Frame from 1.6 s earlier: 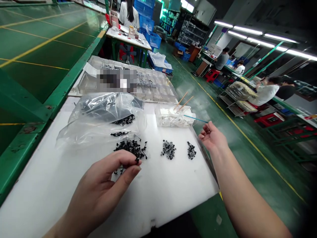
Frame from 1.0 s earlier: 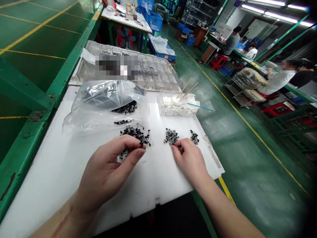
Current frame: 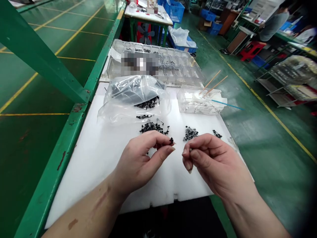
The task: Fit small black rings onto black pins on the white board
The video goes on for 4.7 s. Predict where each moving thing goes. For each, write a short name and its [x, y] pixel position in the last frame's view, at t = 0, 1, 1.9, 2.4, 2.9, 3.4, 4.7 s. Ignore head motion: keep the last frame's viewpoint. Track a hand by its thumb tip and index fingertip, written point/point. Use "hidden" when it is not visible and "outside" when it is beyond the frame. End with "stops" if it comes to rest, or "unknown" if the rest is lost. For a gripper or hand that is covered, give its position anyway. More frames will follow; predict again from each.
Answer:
tiny black ring: [190, 150] [173, 141] [173, 146] hidden hidden hidden hidden
left hand: [173, 146]/[172, 150] [173, 147]/[172, 148] [168, 144]/[171, 147] [167, 142]/[165, 138] [171, 146]/[167, 135] [172, 149]/[173, 138] [165, 143]/[164, 127]
right hand: [191, 150]/[191, 146] [173, 143]/[175, 140] [173, 150]/[170, 145] [173, 152]/[174, 151] [168, 156]/[171, 154] [173, 148]/[169, 146] [241, 100]/[238, 106]

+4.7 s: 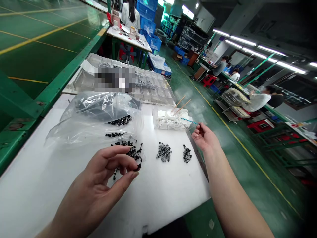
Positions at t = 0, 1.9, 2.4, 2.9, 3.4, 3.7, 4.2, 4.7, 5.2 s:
tiny black ring: hidden hidden hidden hidden hidden hidden hidden [157, 177] [151, 170]
left hand: [132, 167]/[130, 150] [134, 171]/[129, 149] [133, 170]/[129, 150] [132, 167]/[127, 150] [132, 169]/[130, 150] [133, 170]/[131, 149] [136, 174]/[132, 154] stops

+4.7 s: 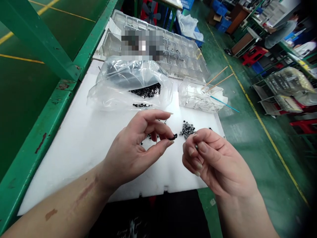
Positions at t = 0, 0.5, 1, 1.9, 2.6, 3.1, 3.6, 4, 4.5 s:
small black pin: hidden hidden hidden hidden hidden hidden [162, 131] [174, 138] [178, 144]
tiny black ring: [196, 146] [187, 139] [178, 137] [176, 140] hidden hidden hidden hidden hidden
left hand: [169, 141]/[171, 118] [170, 141]/[170, 119] [171, 141]/[172, 121] [169, 138]/[177, 128] [159, 131]/[160, 122] [156, 132]/[154, 130] [163, 129]/[161, 130] [174, 141]/[174, 141] [173, 143]/[179, 147]
right hand: [199, 143]/[196, 142] [185, 141]/[188, 133] [175, 142]/[179, 136] [173, 144]/[172, 138] [224, 143]/[218, 146] [219, 153]/[214, 149] [204, 168]/[202, 173] [187, 150]/[188, 140] [179, 147]/[179, 144]

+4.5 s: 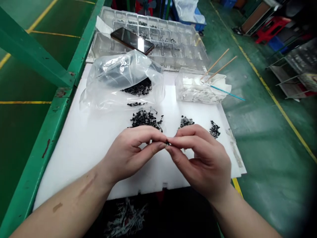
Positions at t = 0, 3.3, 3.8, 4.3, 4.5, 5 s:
thin blue brush: [226, 93] hidden [238, 86] [228, 94] stops
small black pin: [167, 143] [161, 132] [159, 131] [158, 132] [159, 131] [161, 132]
left hand: [164, 142]/[169, 146] [159, 137]/[160, 139] [155, 136]/[157, 141] [156, 135]/[159, 139] [156, 137]/[160, 138] [159, 137]/[161, 139]

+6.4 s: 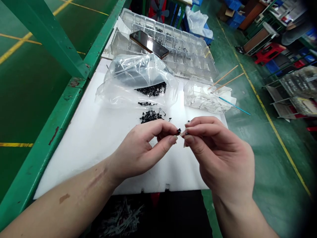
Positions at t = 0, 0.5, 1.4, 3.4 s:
tiny black ring: [186, 134] [180, 131] [181, 136] hidden
left hand: [176, 138]/[179, 138] [175, 139]/[179, 139] [173, 137]/[180, 143] [168, 134]/[166, 129]
right hand: [185, 137]/[187, 133] [181, 136]/[181, 131] [179, 140]/[176, 133] [257, 105]/[252, 114]

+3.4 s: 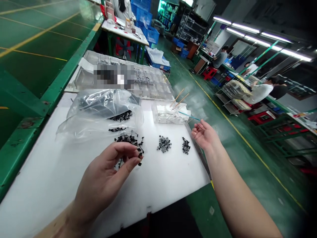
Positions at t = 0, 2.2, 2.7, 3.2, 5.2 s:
thin blue brush: [189, 116] hidden hidden [199, 130] [188, 118]
left hand: [135, 157]/[133, 153] [141, 162]/[138, 150] stops

